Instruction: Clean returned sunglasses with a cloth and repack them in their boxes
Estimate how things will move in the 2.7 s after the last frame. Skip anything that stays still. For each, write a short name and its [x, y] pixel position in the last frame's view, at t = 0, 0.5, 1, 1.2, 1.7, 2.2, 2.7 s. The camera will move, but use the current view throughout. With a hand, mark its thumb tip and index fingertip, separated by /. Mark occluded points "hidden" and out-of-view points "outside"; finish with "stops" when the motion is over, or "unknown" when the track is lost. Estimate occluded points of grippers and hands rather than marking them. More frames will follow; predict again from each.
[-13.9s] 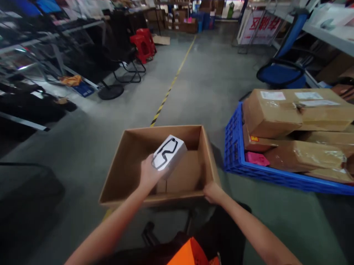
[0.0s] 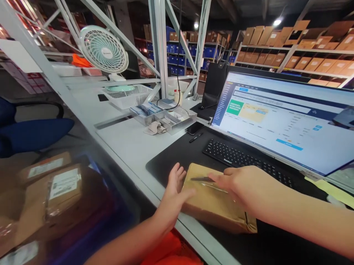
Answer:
taped brown parcel: [217, 200] [223, 196] [219, 194] [220, 195] [218, 197] stops
black utility knife: [206, 180] [283, 209] [253, 155] [216, 157] [223, 160] [221, 177] [202, 179]
left hand: [194, 185]/[178, 164] [203, 189]/[210, 173] [229, 226]/[221, 189] [227, 225]/[218, 190] [235, 230]/[225, 203] [221, 220]/[222, 216] [221, 215]/[221, 215]
right hand: [233, 189]/[211, 180] [301, 206]/[288, 206] [248, 172]/[245, 157] [220, 185]/[212, 155] [227, 167]/[220, 159] [231, 180]/[219, 173] [225, 189]/[205, 175]

